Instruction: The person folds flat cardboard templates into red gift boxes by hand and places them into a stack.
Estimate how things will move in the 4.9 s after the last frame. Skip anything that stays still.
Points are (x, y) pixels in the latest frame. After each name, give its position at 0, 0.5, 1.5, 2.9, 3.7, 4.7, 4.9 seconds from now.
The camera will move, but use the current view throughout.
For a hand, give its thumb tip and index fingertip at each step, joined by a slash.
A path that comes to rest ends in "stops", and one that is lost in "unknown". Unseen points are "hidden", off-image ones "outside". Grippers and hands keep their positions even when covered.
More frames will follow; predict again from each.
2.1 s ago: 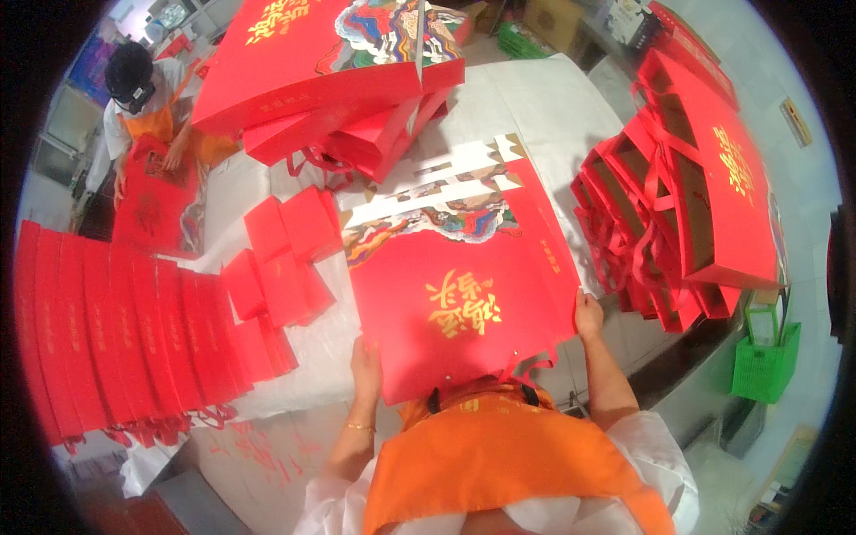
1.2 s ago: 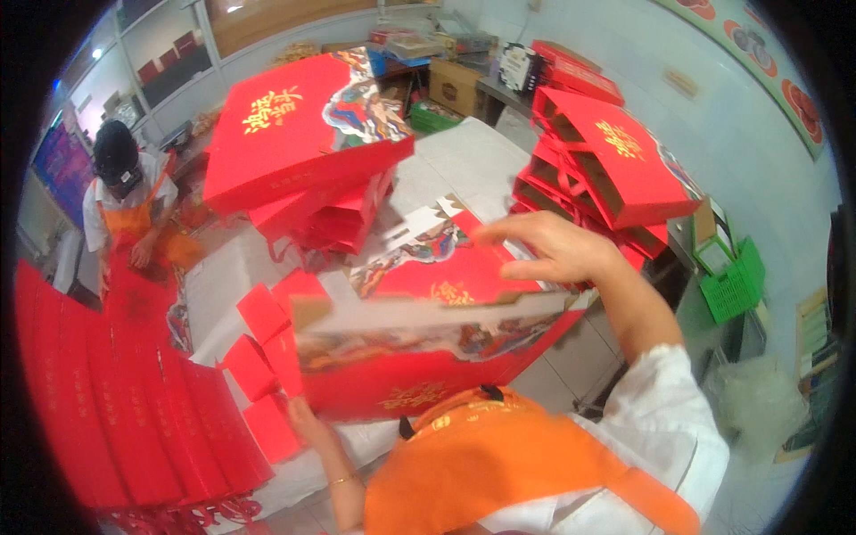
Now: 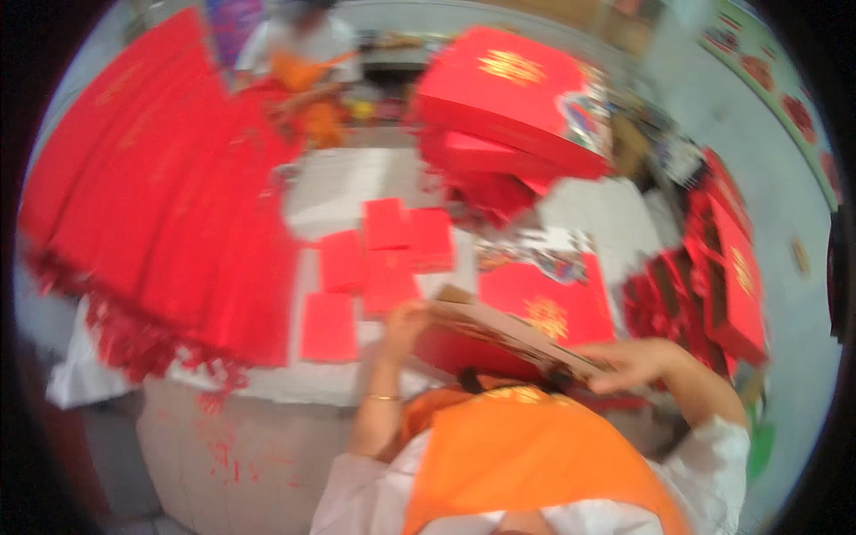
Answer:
red gift bag with gold lettering: (506, 345) (483, 369) (492, 375) (502, 365) (486, 359) (515, 372) (511, 381)
left hand: (423, 317)/(427, 312) (341, 313)/(363, 307) (363, 325)/(384, 265) (383, 331)/(397, 299) (358, 331)/(401, 280) (381, 339)/(395, 303) (382, 338)/(388, 301)
right hand: (591, 391)/(561, 364) (550, 373)/(540, 372) (520, 348)/(533, 345) (540, 357)/(531, 325) (460, 348)/(464, 324) (676, 384)/(661, 348) (632, 378)/(615, 348)

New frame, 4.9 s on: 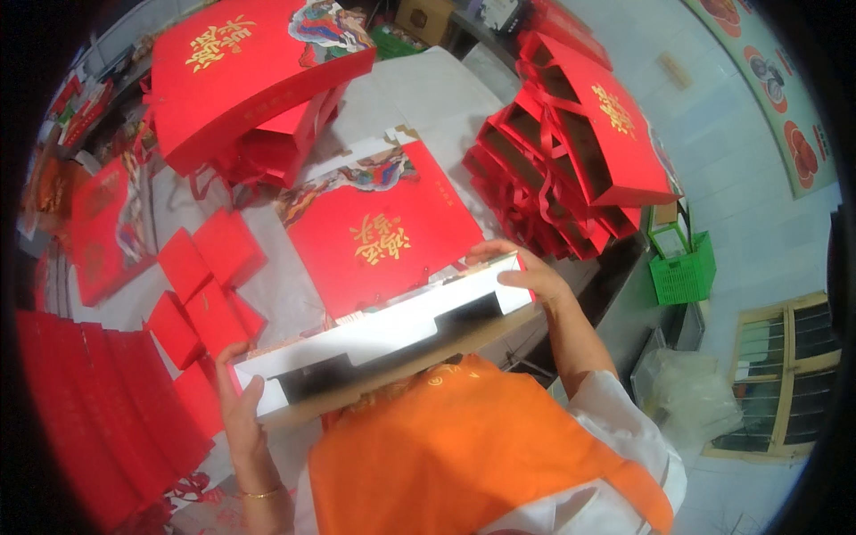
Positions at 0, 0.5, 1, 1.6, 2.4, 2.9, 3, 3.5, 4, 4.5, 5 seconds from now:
red gift bag with gold lettering: (388, 341) (392, 342) (384, 328) (387, 334) (385, 332) (303, 250) (263, 169) outside (239, 32) stops
red gift bag with gold lettering: (374, 225) (374, 225) (374, 225) (374, 225) (374, 225) (374, 225) (374, 225) (374, 225) (374, 225) (374, 232) (377, 250)
left hand: (259, 384)/(241, 346) (247, 391)/(241, 388) (273, 377)/(257, 371) (335, 398)/(332, 359) (352, 386)/(318, 317) (266, 441)/(195, 448) (273, 433)/(210, 434) (293, 408)/(265, 396) (307, 334)/(302, 322) (319, 289)/(314, 291) (315, 318)/(312, 318)
right hand: (504, 278)/(475, 248) (527, 286)/(517, 276) (497, 297)/(508, 274) (474, 339)/(458, 302) (463, 333)/(443, 271) (499, 269)/(471, 183) (512, 193)/(489, 111) outside/(322, 1) (410, 56)/(411, 55) (462, 246)/(480, 235) (475, 260)/(486, 259)

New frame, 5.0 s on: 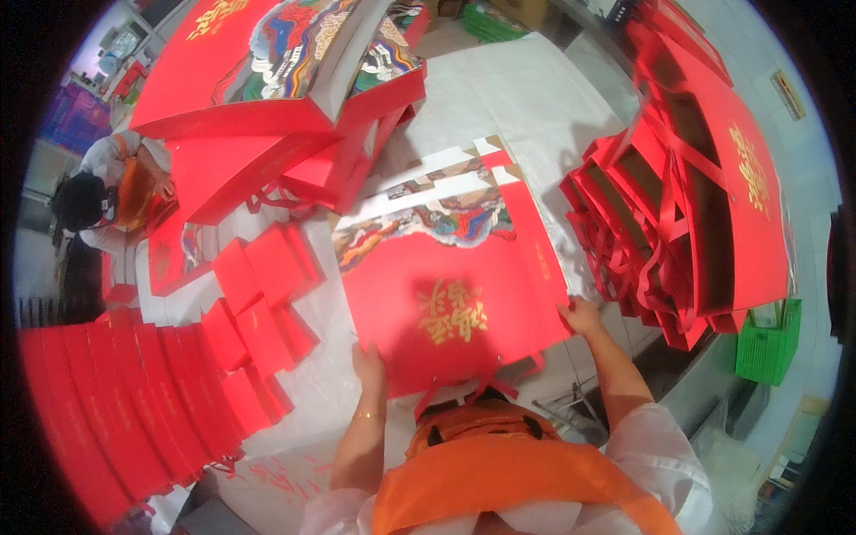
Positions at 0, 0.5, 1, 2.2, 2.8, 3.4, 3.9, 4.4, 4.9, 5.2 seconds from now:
red gift bag with gold lettering: (448, 281) (412, 340) (322, 437) (311, 504) (352, 482) (333, 465) (368, 427) (374, 425) (395, 417) (349, 442)
left hand: (372, 342)/(369, 340) (317, 423)/(329, 420) (266, 423)/(264, 411) (231, 474)/(223, 431) (261, 462)/(259, 413) (260, 445)/(248, 387) (287, 422)/(261, 369) (282, 423)/(263, 379) (284, 418)/(262, 378) (283, 415)/(262, 381)
right hand: (556, 306)/(569, 303) (586, 326)/(582, 316) outside/(491, 487) (386, 487)/(404, 473) (371, 443)/(370, 432) (317, 422)/(264, 407) (381, 400)/(373, 361) (448, 394)/(447, 358) (516, 378)/(515, 344) (411, 471)/(396, 414)

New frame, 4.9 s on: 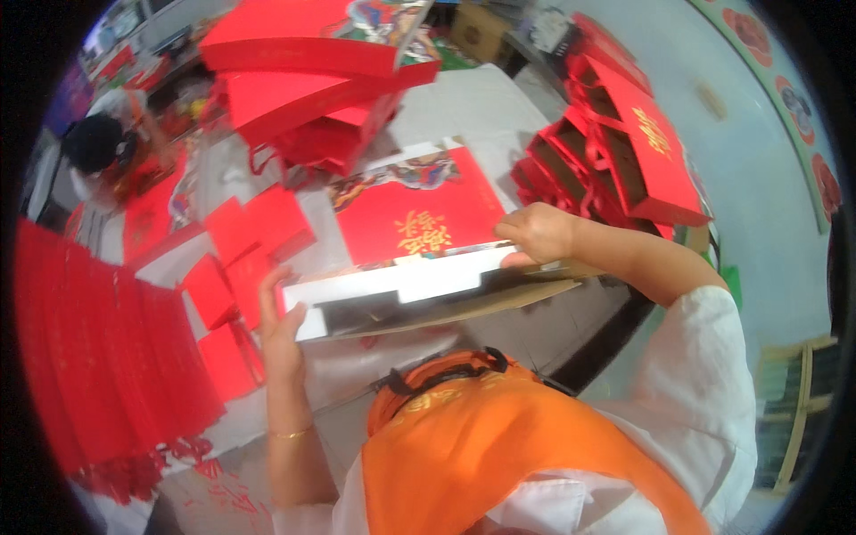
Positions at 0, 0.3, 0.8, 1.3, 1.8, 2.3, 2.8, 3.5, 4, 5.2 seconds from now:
red gift bag with gold lettering: (421, 288) (400, 279) (408, 281) (415, 277) (433, 281) (446, 309) (454, 304) (445, 301) (438, 278) (442, 275)
left hand: (304, 312)/(286, 270) (304, 307)/(288, 271) (312, 309)/(295, 272) (298, 312)/(283, 278) (301, 325)/(286, 290) (314, 363)/(283, 319) (307, 359)/(273, 315) (306, 338)/(273, 297) (294, 324)/(270, 295) (369, 341)/(383, 300)
right hand: (507, 263)/(503, 236) (458, 293)/(443, 240) (378, 305)/(372, 253) (536, 233)/(530, 210) (555, 240)/(548, 202) (557, 252)/(547, 251) (556, 246)/(557, 260) (550, 265)/(559, 259) (533, 275)/(549, 253) (509, 294)/(505, 269)

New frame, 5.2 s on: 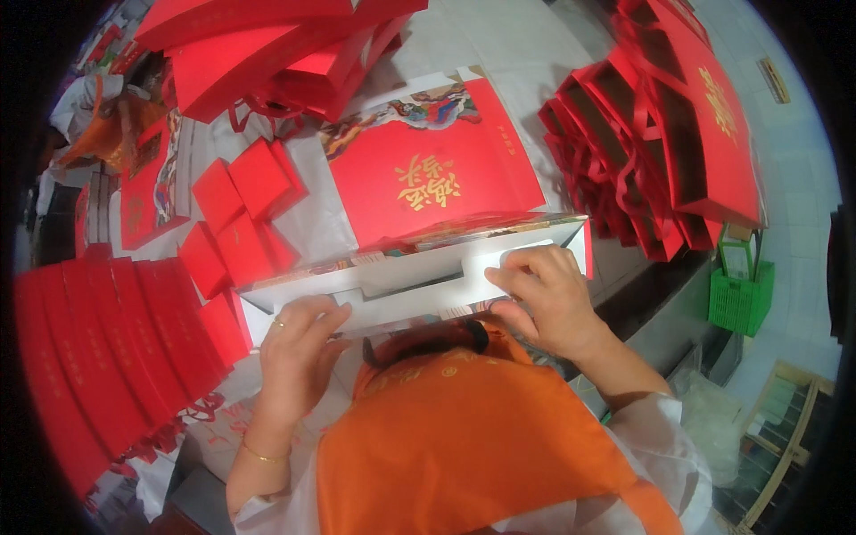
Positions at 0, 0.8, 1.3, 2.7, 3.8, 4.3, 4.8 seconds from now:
red gift bag with gold lettering: (415, 278) (422, 277) (408, 283) (368, 268) (314, 274) (313, 21) outside
left hand: (334, 346)/(341, 312) (337, 348)/(341, 306) (350, 341)/(293, 285) (279, 350)/(220, 259) (159, 337)/(171, 293) (159, 369)/(137, 336) (225, 398)/(224, 362)
right hand: (500, 305)/(496, 277) (500, 312)/(505, 280) (492, 320)/(500, 238) (503, 312)/(492, 231) (451, 274)/(477, 183) (595, 66)/(544, 42) outside

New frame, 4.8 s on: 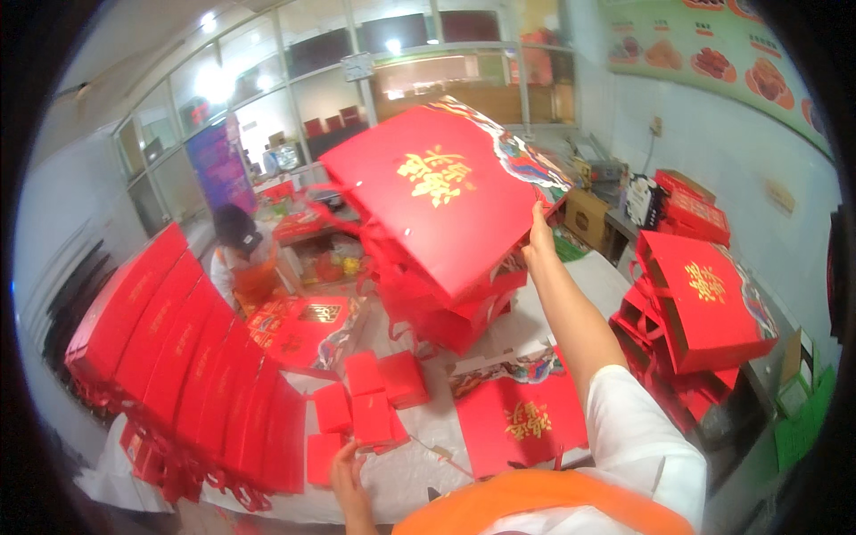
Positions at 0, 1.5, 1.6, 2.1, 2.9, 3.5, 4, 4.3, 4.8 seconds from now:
red gift bag with gold lettering: (441, 187) (465, 202) (473, 195) (459, 285) (473, 449) (377, 429) (367, 387) stops
red gift bag with gold lettering: (522, 408) (522, 408) (522, 408) (522, 408) (522, 408) (522, 408) (522, 408) (535, 353) (544, 383)
left hand: (339, 461)/(350, 444) (414, 407)/(422, 388) (417, 390)/(428, 371) (329, 400)/(347, 377) (379, 487)/(374, 473) (309, 469)/(320, 457) (321, 455)/(337, 451) (444, 480)/(449, 482) (475, 464)/(477, 470)
right hand: (537, 200)/(523, 205) (538, 218)/(535, 219) (546, 236)/(541, 232) (493, 475)/(482, 466) (561, 397)/(565, 364) (509, 410)/(505, 383) (581, 444)/(584, 435) (598, 442)/(615, 431) (594, 445)/(596, 427)

